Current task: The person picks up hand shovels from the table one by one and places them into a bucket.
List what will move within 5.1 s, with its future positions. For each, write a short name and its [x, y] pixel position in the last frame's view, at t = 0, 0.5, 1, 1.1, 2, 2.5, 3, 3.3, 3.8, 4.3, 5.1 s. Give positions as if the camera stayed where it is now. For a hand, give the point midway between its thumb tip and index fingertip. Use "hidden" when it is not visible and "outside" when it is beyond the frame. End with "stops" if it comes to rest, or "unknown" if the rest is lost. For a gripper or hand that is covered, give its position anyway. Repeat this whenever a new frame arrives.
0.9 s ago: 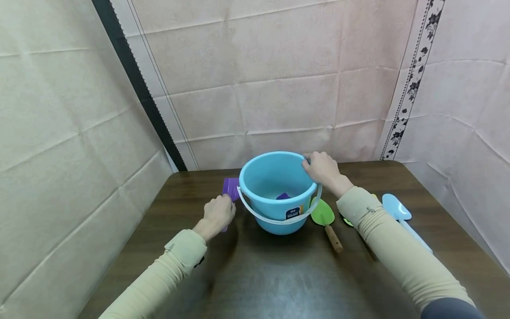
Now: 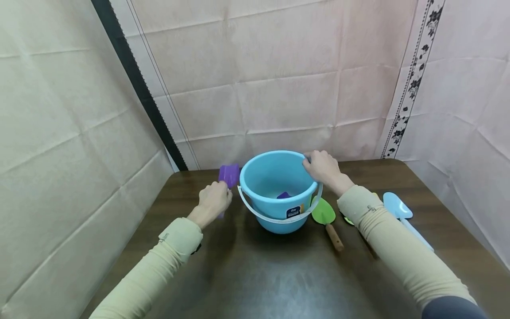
purple hand shovel: [226, 187] [225, 174] [233, 167] [235, 166] [262, 167] [263, 172] [268, 178] [270, 180] [273, 186] [272, 188] [273, 190]
left hand: [226, 195] [223, 182] [230, 174] [233, 173] [255, 173] [258, 177] [262, 182] [263, 183] [267, 188] stops

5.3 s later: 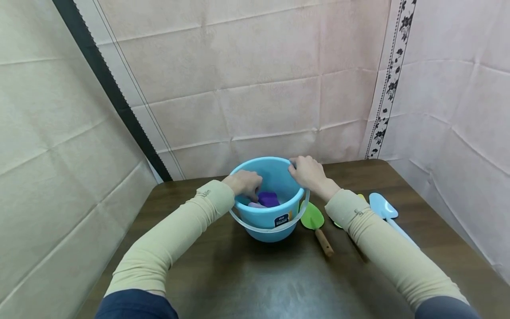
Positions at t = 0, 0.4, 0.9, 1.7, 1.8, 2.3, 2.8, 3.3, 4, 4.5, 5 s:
green shovel with wooden handle: [316, 229] [316, 229] [316, 229] [316, 229] [315, 229] [315, 227] [319, 218] [322, 208] [323, 194] [325, 190] [322, 174]
left hand: [253, 198] [254, 201] [253, 177] [240, 164] stops
right hand: [292, 168] [288, 164] [309, 164] [315, 232] [315, 235] [317, 231] [320, 223] [322, 212] [325, 203] [328, 199] [324, 180]

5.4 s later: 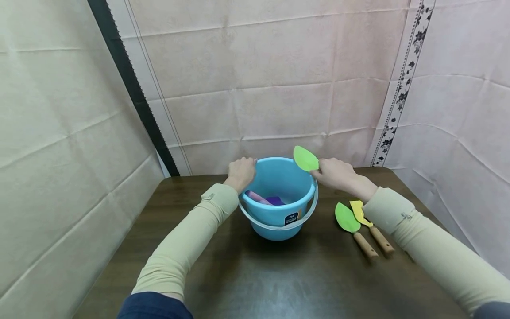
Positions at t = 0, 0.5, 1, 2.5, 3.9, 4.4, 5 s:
green shovel with wooden handle: [316, 170] [294, 177] [286, 186] [283, 199] stops
right hand: [316, 174] [295, 180] [288, 189] [282, 199] [296, 163] [334, 188] [348, 224]

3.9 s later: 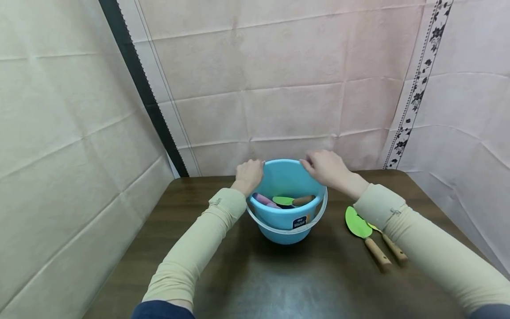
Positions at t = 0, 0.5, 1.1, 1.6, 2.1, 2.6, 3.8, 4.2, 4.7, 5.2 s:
green shovel with wooden handle: [367, 237] [367, 237] [367, 237] [362, 233] [352, 227] [349, 208] [349, 181] [347, 175] [339, 163] [312, 168]
right hand: [305, 166] [344, 192] [359, 229] [361, 240] [353, 229] [351, 210] [351, 184] [349, 178] [340, 167] [314, 172]

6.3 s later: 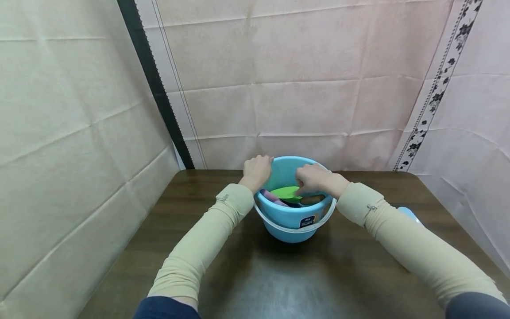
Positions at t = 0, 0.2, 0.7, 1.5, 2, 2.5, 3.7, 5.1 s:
yellow shovel with wooden handle: [389, 235] [389, 235] [389, 235] [389, 235] [389, 235] [385, 226] [368, 214] [347, 190]
right hand: [299, 191] [300, 190] [300, 192] [330, 163] [377, 210] [387, 233] [370, 224] [361, 200]

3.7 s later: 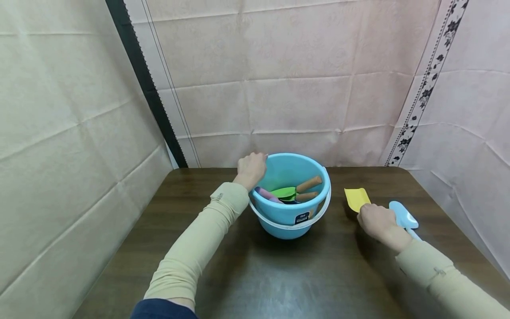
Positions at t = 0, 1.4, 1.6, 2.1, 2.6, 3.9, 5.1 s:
yellow shovel with wooden handle: [364, 212] [354, 189] [352, 185] [349, 179] [343, 174] [298, 175] [283, 192]
right hand: [363, 219] [355, 195] [354, 192] [351, 184] [346, 178] [301, 177] [281, 192]

